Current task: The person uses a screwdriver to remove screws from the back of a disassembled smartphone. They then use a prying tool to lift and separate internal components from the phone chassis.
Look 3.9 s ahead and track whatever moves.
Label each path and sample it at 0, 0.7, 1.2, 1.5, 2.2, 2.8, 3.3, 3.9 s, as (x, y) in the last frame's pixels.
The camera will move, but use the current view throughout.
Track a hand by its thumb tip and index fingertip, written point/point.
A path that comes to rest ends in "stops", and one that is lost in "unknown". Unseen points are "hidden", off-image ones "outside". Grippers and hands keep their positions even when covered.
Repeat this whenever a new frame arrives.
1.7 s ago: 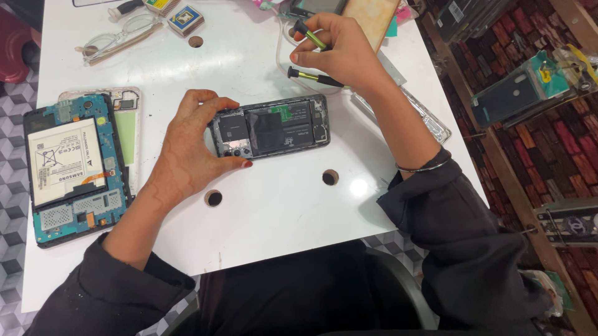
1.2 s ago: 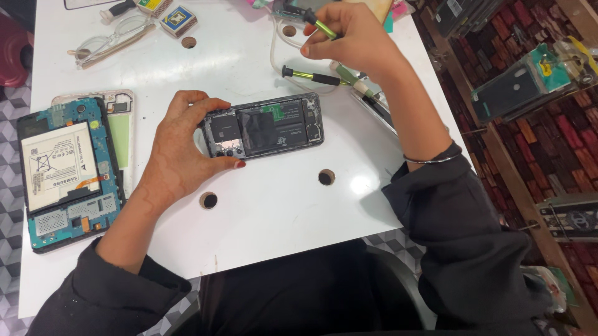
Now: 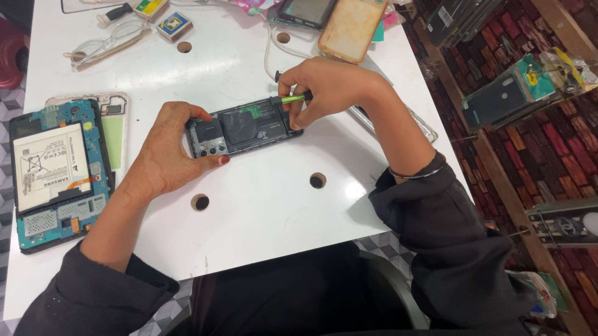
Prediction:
left hand: (224, 164)/(206, 122) (237, 162)/(211, 115) stops

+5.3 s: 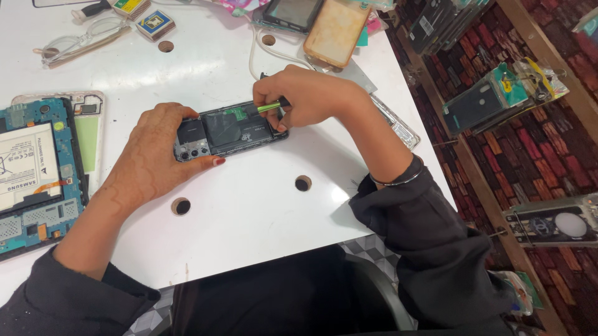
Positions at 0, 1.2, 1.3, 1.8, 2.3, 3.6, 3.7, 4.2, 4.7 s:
opened black smartphone: (231, 131) (230, 128) (229, 129) (228, 130) (228, 129) (196, 110) (193, 109) (184, 104) (170, 92)
green and black screwdriver: (274, 105) (258, 126) (259, 124) (262, 117) (265, 111) (275, 76) (277, 77) (276, 82) (258, 94)
left hand: (220, 165)/(194, 121) (219, 165)/(192, 118) (218, 165)/(192, 118) (219, 166)/(193, 119) (220, 167)/(193, 120) (195, 146)/(163, 99) (192, 140)/(165, 102) (182, 128)/(170, 103) (170, 117)/(156, 90)
right hand: (283, 124)/(264, 112) (274, 132)/(260, 126) (279, 131)/(264, 125) (281, 124)/(259, 116) (279, 128)/(257, 110) (265, 84)/(278, 72) (266, 84)/(279, 73) (266, 90)/(277, 78) (249, 104)/(246, 93)

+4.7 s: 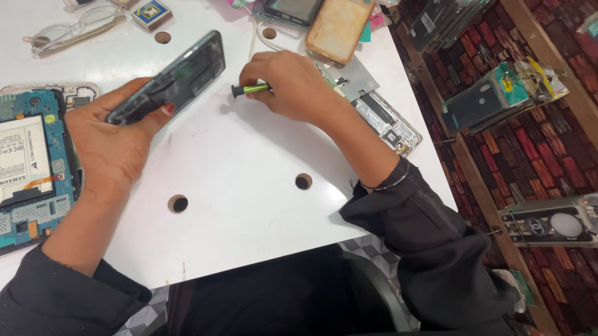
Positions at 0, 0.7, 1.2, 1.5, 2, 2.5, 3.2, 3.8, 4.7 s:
opened black smartphone: (170, 82) (171, 95) (200, 124) (212, 125) (220, 123) stops
green and black screwdriver: (261, 88) (250, 94) (290, 35) (294, 46) (289, 60) (291, 51) (285, 54) (283, 60) (288, 108)
left hand: (169, 108)/(155, 80) (168, 117)/(145, 86) (191, 128)/(179, 107) (211, 147)/(183, 108) (216, 164)/(195, 106) (215, 163)/(196, 106) (214, 161)/(193, 103) (214, 161)/(194, 101) (217, 159)/(193, 108)
right hand: (251, 97)/(248, 87) (259, 94)/(244, 87) (265, 36)/(276, 42) (273, 63)/(278, 59) (276, 88)/(276, 80) (275, 64)/(274, 54) (269, 71)/(272, 62) (264, 80)/(258, 50) (273, 121)/(266, 109)

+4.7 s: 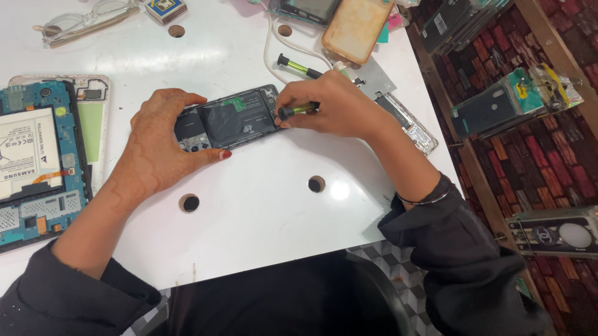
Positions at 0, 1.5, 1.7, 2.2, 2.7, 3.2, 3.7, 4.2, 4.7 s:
green and black screwdriver: (302, 110) (294, 112) (296, 99) (291, 113) (288, 120) (295, 138) (291, 140) (286, 146) (290, 112)
right hand: (286, 123)/(279, 111) (286, 122)/(283, 115) (290, 114)/(288, 106) (289, 119)/(283, 112) (292, 120)/(280, 118) (290, 153)/(285, 147) (285, 159)/(282, 147) (288, 157)/(281, 151) (284, 127)/(280, 116)

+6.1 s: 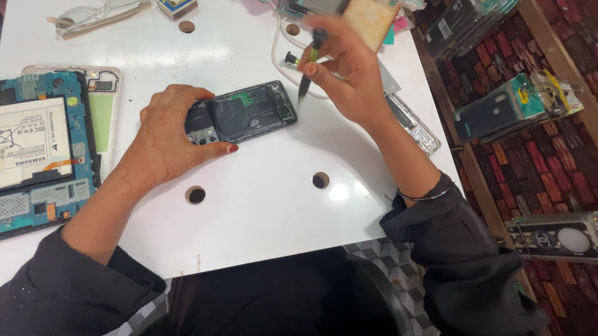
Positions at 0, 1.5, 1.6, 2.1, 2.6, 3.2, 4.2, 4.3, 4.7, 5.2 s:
opened black smartphone: (240, 115) (239, 114) (238, 113) (234, 116) (236, 113) (253, 117) (251, 122) (251, 124) (249, 125) (249, 129)
green and black screwdriver: (310, 67) (302, 79) (296, 86) (303, 94) (312, 89) (300, 102) (307, 107) (308, 107) (305, 117) (307, 120)
left hand: (234, 154)/(212, 102) (231, 154)/(211, 103) (229, 153)/(210, 102) (231, 153)/(212, 102) (229, 144)/(218, 103) (240, 143)/(218, 89) (269, 142)/(251, 118) (269, 140)/(250, 123) (265, 135)/(253, 121) (222, 114)/(227, 89)
right hand: (304, 66)/(307, 24) (304, 79)/(318, 55) (303, 81)/(308, 65) (298, 100)/(321, 84) (313, 103)/(341, 83) (300, 120)/(306, 88) (297, 122)/(315, 87) (288, 131)/(319, 87) (291, 136)/(311, 98) (291, 139)/(317, 100)

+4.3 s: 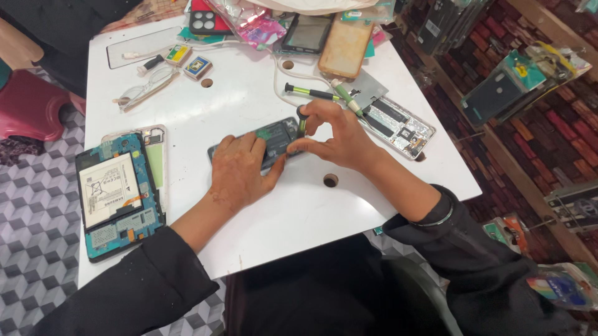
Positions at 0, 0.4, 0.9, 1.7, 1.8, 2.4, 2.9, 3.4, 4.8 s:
green and black screwdriver: (302, 124) (301, 132) (301, 133) (301, 125) (300, 126) (304, 125) (302, 124) (304, 123) (293, 150)
left hand: (280, 159)/(262, 148) (276, 155)/(264, 146) (240, 147)/(241, 127) (209, 122)/(217, 123) (195, 113)/(200, 110) (173, 154)/(167, 148) (173, 153)/(171, 149) (243, 161)/(253, 148) (273, 152)/(265, 151)
right hand: (291, 147)/(305, 106) (295, 150)/(301, 116) (294, 152)/(303, 116) (297, 146)/(305, 110) (297, 145)/(303, 108) (295, 147)/(309, 108) (301, 139)/(303, 106) (297, 144)/(311, 108) (282, 162)/(277, 145)

